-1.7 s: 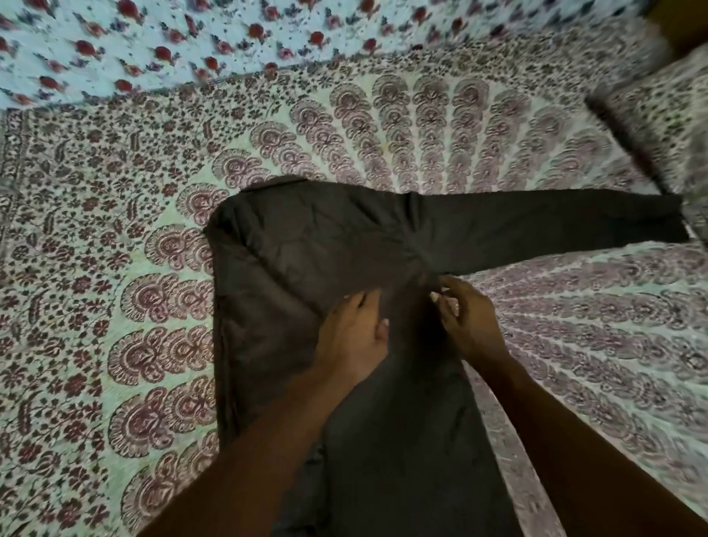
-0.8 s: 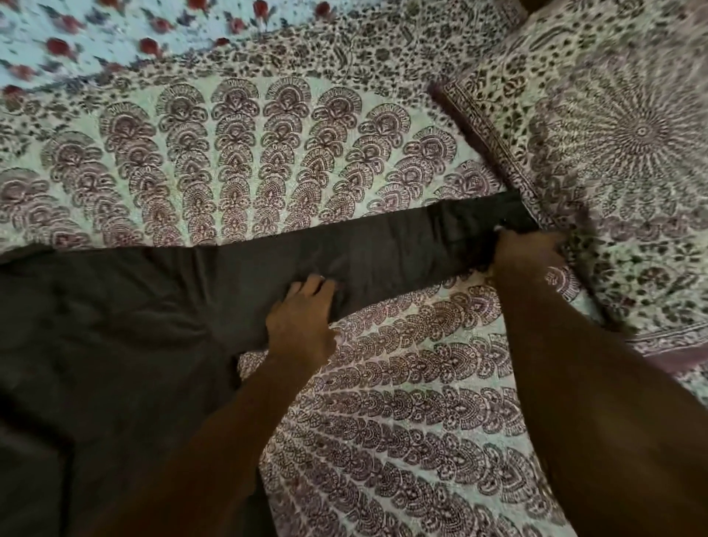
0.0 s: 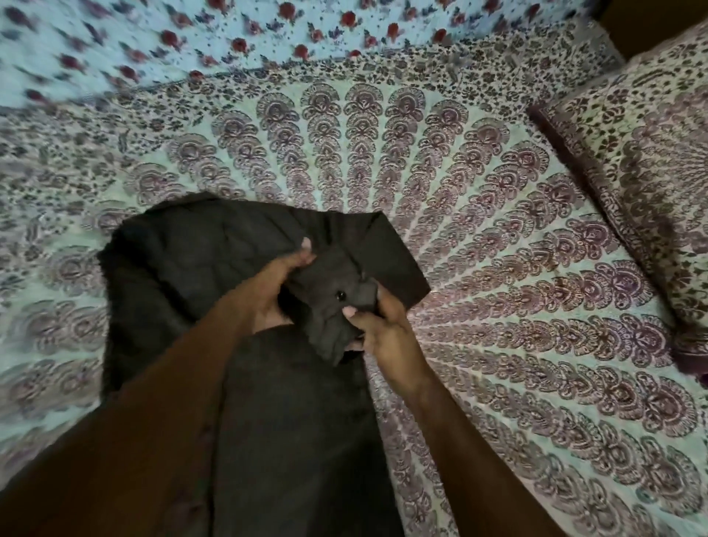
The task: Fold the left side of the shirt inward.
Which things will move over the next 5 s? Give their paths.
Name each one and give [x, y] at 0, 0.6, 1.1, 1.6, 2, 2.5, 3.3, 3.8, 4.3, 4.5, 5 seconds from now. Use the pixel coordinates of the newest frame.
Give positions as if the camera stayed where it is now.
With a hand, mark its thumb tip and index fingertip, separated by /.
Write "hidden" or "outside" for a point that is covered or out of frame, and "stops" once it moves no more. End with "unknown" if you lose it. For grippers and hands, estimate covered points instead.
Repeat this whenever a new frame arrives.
dark brown long-sleeved shirt: [254, 393] [198, 423] [195, 391] [197, 381] [208, 370] [215, 365] [212, 405] [214, 439] [204, 459] [201, 462] [204, 448]
left hand: [318, 245]/[337, 265] [126, 283]/[151, 249] [48, 277]/[90, 265] [76, 291]/[66, 251] [245, 261]/[253, 229] [245, 234]/[235, 223] [291, 428]/[293, 414] [305, 534]/[301, 493] outside outside outside/[289, 514]
right hand: [345, 312]/[340, 285] [109, 350]/[112, 345] [220, 324]/[216, 319] [260, 349]/[276, 319] [278, 355]/[294, 333] [271, 357]/[278, 339] [278, 522]/[299, 488] outside outside outside outside

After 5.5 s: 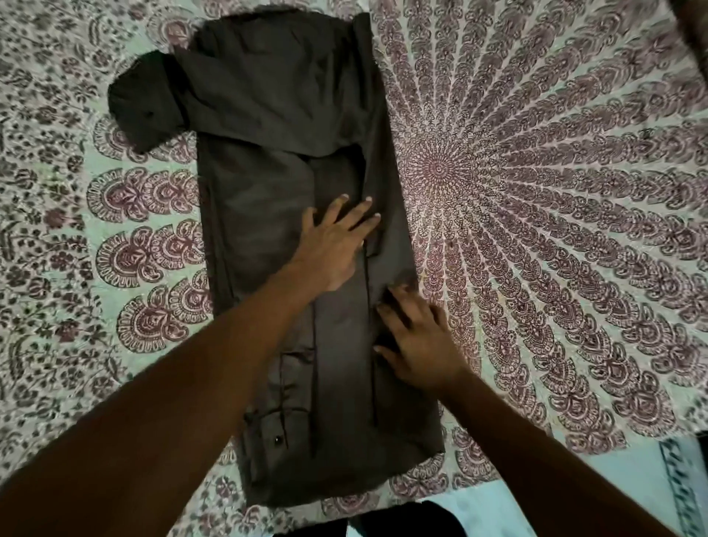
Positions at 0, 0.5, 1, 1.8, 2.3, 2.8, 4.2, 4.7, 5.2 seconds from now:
dark brown long-sleeved shirt: [304, 227] [313, 218] [314, 215] [299, 179] [304, 178] [328, 179] [318, 200] [314, 205] [314, 229]
left hand: [356, 243]/[374, 211] [347, 197]/[359, 160] [337, 155]/[338, 123] [184, 53]/[170, 68] [420, 189]/[407, 180] [425, 211]/[408, 221] [339, 114]/[327, 108] [341, 137]/[322, 116] [328, 193]/[309, 163]
right hand: [379, 350]/[384, 304] [374, 262]/[382, 231] [371, 187]/[376, 169] [338, 132]/[354, 124] [389, 78]/[363, 116] [411, 216]/[412, 220] [377, 266]/[370, 262] [386, 295]/[379, 279] [378, 330]/[374, 301]

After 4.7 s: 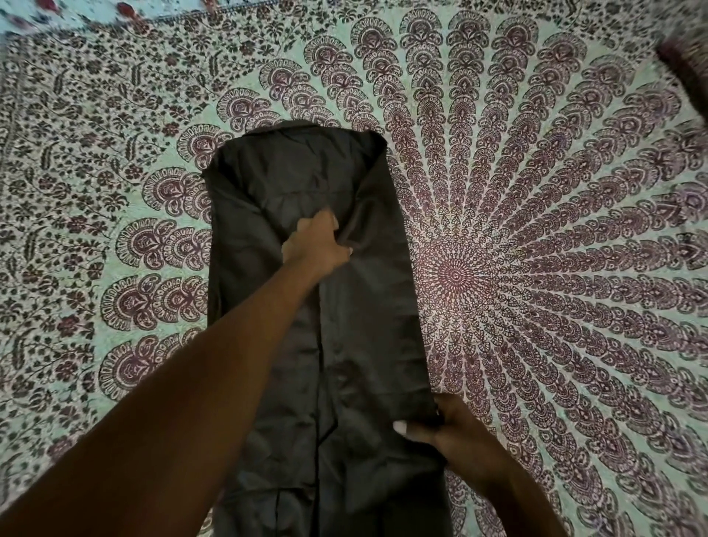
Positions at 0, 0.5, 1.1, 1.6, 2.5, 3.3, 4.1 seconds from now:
dark brown long-sleeved shirt: [321, 321] [318, 353] [319, 419] [319, 451] [320, 402] [318, 358] [321, 288]
left hand: [352, 247]/[334, 225] [336, 309]/[317, 280] [359, 497]/[324, 466] outside outside [336, 340]/[336, 319] [354, 206]/[357, 200]
right hand: [397, 432]/[389, 409] [387, 481]/[383, 438] [395, 518]/[390, 490] outside outside [394, 341]/[397, 330] [378, 156]/[387, 161]

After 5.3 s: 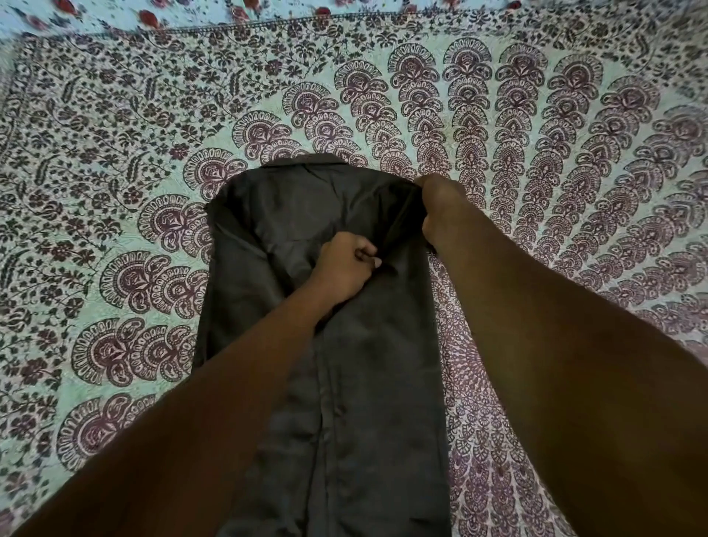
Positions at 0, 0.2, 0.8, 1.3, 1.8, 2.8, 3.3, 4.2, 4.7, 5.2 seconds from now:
dark brown long-sleeved shirt: [326, 360] [327, 359] [321, 359] [320, 365] [321, 380] [309, 476] [305, 525] outside outside outside
left hand: [376, 260]/[374, 257] [377, 260]/[374, 256] [362, 255]/[367, 258] [364, 290]/[362, 277] [361, 326]/[364, 315] outside outside outside outside outside
right hand: [414, 186]/[419, 191] [415, 187]/[416, 190] [398, 258]/[414, 233] [394, 315]/[406, 283] [387, 368]/[406, 333] outside outside outside outside outside

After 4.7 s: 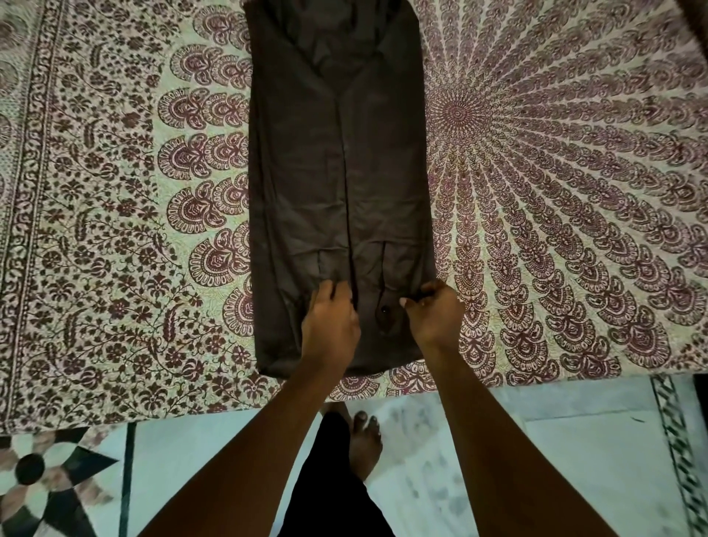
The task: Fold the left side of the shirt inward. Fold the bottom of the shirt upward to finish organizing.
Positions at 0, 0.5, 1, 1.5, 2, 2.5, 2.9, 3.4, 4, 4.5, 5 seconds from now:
dark brown long-sleeved shirt: [340, 172] [341, 176] [341, 176] [339, 172] [339, 175] [340, 179] [340, 149] [333, 96] [339, 105] [338, 102] [337, 88]
left hand: [349, 313]/[345, 295] [329, 305]/[319, 266] [325, 310]/[307, 268] [297, 322]/[250, 316] [280, 305]/[283, 298] [267, 318]/[284, 308] [274, 259]/[284, 245] [264, 160]/[264, 158] [276, 161]/[255, 158] [244, 204]/[281, 170] [264, 166]/[280, 164]
right hand: [403, 302]/[417, 296] [366, 294]/[381, 258] [366, 317]/[378, 279] [407, 308]/[442, 291] [413, 310]/[423, 273] [436, 321]/[405, 306] [419, 264]/[414, 245] [411, 146]/[406, 123] [406, 142]/[413, 145] [442, 219]/[406, 179] [426, 187]/[403, 175]

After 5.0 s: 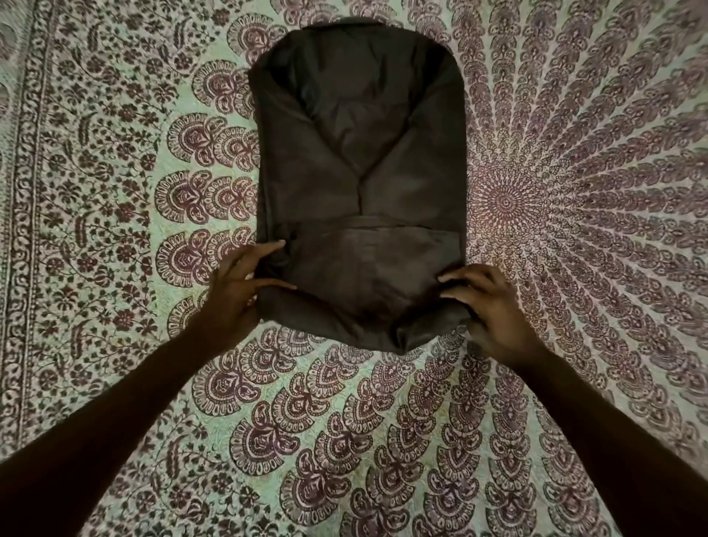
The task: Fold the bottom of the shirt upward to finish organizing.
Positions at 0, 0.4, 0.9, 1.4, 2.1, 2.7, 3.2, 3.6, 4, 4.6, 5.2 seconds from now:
dark brown long-sleeved shirt: [361, 194] [358, 135] [354, 93] [354, 88] [358, 96] [358, 96] [361, 96] [363, 81] [363, 82] [365, 83] [317, 21]
left hand: [272, 293]/[292, 282] [252, 178]/[270, 179] [249, 31]/[254, 35] [300, 25]/[278, 2] [341, 86]/[329, 46] [350, 104]/[338, 61] [298, 95]/[250, 104] [310, 96]/[310, 69] [318, 107]/[326, 78] [318, 101]/[330, 106] [289, 106]/[312, 125]
right hand: [465, 317]/[437, 294] [454, 181]/[442, 171] [454, 25]/[446, 5] [406, 29]/[419, 3] [368, 86]/[382, 49] [403, 73]/[434, 47] [360, 98]/[363, 83] [336, 27]/[340, 62] [298, 39]/[325, 56] [310, 51]/[334, 53] outside/[339, 26]

